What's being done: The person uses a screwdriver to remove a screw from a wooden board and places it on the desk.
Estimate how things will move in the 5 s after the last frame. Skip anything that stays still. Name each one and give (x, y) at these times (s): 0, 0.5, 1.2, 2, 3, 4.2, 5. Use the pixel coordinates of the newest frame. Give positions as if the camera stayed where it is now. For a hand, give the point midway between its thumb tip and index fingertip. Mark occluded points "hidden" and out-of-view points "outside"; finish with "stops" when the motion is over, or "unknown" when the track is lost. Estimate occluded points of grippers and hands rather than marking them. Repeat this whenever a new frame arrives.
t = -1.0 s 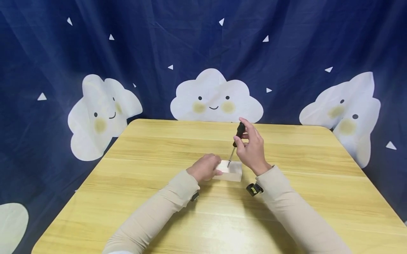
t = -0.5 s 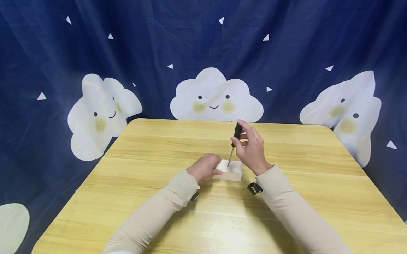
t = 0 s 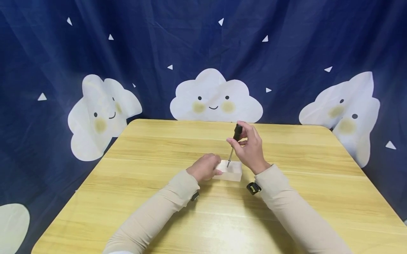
black-handled screwdriver: (235, 140) (236, 140) (235, 139) (239, 139) (241, 140) (253, 145) (257, 146)
small metal screw: (228, 165) (228, 166) (228, 165) (229, 165) (230, 166) (231, 163) (206, 154)
left hand: (220, 171) (219, 172) (220, 170) (220, 171) (220, 171) (233, 164) (208, 158)
right hand: (233, 131) (234, 131) (234, 129) (238, 127) (240, 129) (252, 135) (256, 136)

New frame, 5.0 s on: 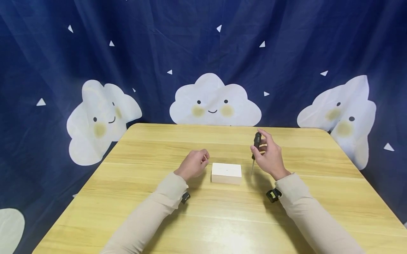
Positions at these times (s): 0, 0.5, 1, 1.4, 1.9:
black-handled screwdriver: (256, 148) (255, 156) (252, 167) (251, 172) (251, 175)
small metal screw: (205, 157) (203, 166) hidden hidden hidden
left hand: (208, 161) (204, 169) (200, 173) stops
right hand: (255, 139) (252, 145) (246, 156) (246, 161) (245, 164)

